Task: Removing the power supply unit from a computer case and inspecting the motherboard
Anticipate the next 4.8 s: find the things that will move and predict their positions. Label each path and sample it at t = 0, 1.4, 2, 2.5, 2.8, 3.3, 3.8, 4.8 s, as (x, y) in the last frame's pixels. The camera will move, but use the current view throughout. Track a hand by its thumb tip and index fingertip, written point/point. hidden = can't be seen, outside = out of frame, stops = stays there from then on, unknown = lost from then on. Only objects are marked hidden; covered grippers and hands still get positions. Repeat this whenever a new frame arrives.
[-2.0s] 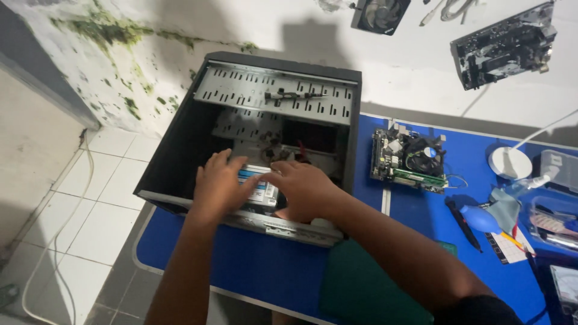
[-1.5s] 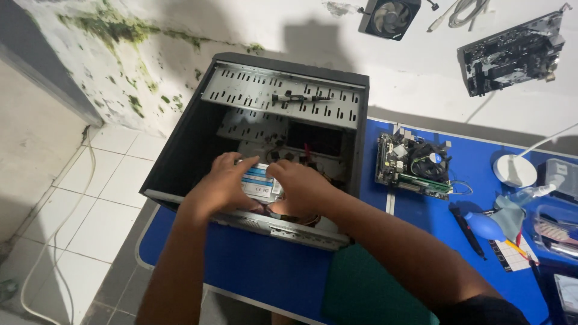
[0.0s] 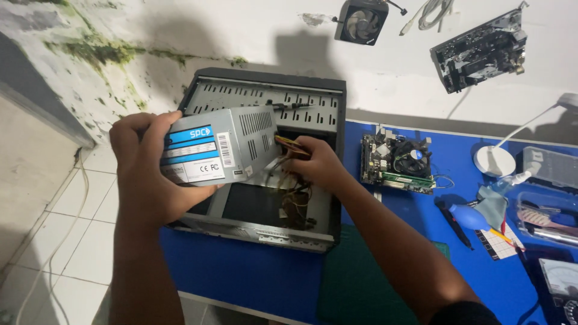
grey power supply unit with cables: (217, 146) (396, 134) (399, 128) (494, 140) (556, 149) (454, 203) (422, 219) (406, 224)
left hand: (217, 181)/(177, 116) (382, 197)/(374, 170) (389, 198)/(371, 170) (469, 205)/(457, 176) (494, 210)/(485, 181) (439, 242)/(435, 224) (415, 256)/(408, 238) (400, 258)/(397, 239)
right hand: (285, 164)/(290, 159) (413, 130)/(408, 134) (429, 128)/(437, 148) (512, 145)/(511, 170) (565, 142)/(568, 170) (488, 209)/(476, 199) (452, 221)/(454, 222) (434, 226)/(432, 214)

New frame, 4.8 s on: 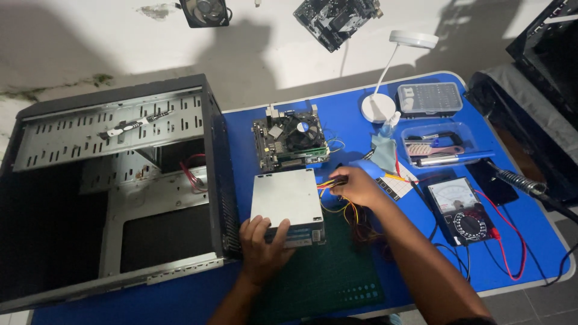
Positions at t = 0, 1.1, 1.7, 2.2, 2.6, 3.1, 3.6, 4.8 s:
left hand: (299, 237)/(285, 223) (292, 224)/(234, 189) (276, 200)/(252, 179) (269, 189)/(275, 194) (269, 190)/(263, 189) (269, 191)/(263, 183) (268, 191)/(255, 179) (292, 204)/(264, 173)
right hand: (331, 191)/(328, 179) (311, 224)/(308, 179) (317, 217)/(317, 161) (311, 195)/(311, 164) (309, 185)/(308, 168) (313, 183)/(314, 173) (310, 184)/(313, 171) (288, 200)/(284, 166)

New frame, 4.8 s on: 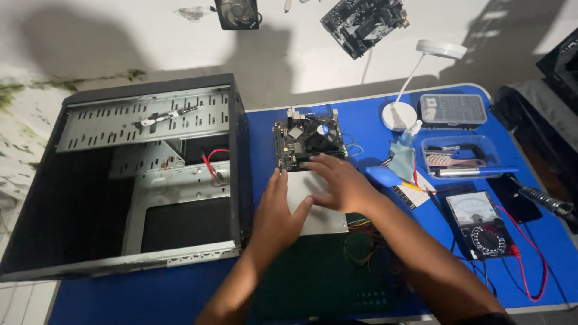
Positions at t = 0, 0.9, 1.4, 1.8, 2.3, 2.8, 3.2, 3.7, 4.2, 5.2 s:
black and silver screwdriver: (168, 116) (168, 116) (168, 116) (162, 120) (162, 120) (171, 121) (239, 141) (293, 165) (308, 175) (287, 150)
left hand: (310, 201)/(285, 170) (193, 174)/(176, 147) (162, 154)/(148, 134) (164, 149)/(153, 131) (166, 150)/(155, 134) (186, 147)/(177, 127) (254, 180)/(241, 153) (306, 206)/(293, 170) (315, 227)/(305, 196) (320, 227)/(305, 199)
right hand: (306, 199)/(304, 166) (205, 163)/(205, 135) (167, 138)/(166, 118) (174, 125)/(170, 113) (174, 119)/(169, 114) (185, 124)/(180, 118) (254, 158)/(237, 139) (300, 180)/(288, 138) (311, 185)/(307, 148) (282, 163)/(288, 131)

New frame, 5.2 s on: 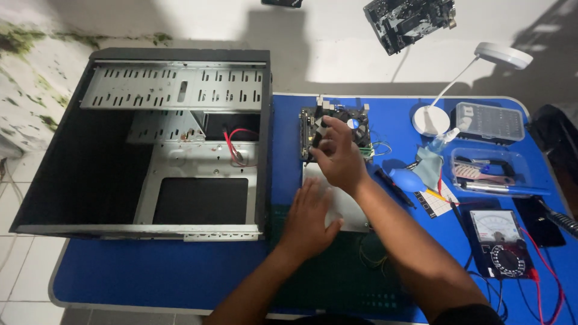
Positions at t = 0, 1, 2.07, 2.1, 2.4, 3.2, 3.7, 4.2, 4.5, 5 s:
black and silver screwdriver: (319, 138) (311, 140) (303, 141) stops
right hand: (312, 151)/(326, 119) (309, 154)/(315, 123) (297, 152)/(303, 126) (297, 152)/(302, 125) (297, 150)/(305, 125) (300, 149)/(306, 120) (299, 149)/(304, 121) (296, 155)/(304, 123) (297, 155)/(307, 125) (307, 149)/(306, 125)

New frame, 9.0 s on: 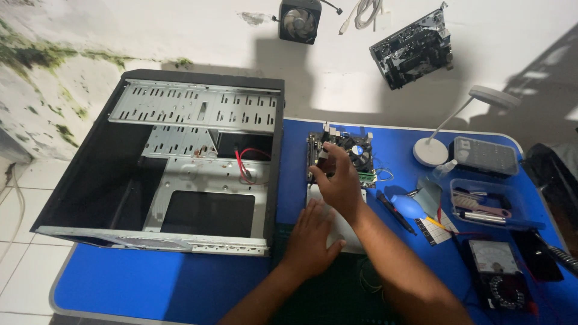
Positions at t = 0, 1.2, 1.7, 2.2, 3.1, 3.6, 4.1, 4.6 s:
black and silver screwdriver: (322, 160) (319, 156) (305, 179) (303, 179) (302, 178) (305, 180) (304, 179) (331, 183)
right hand: (311, 170)/(325, 147) (313, 167)/(322, 138) (313, 188)/(313, 185) (308, 186)/(313, 185) (309, 183)/(312, 185) (311, 187)/(315, 183) (312, 188)/(313, 182) (339, 189)/(340, 184)

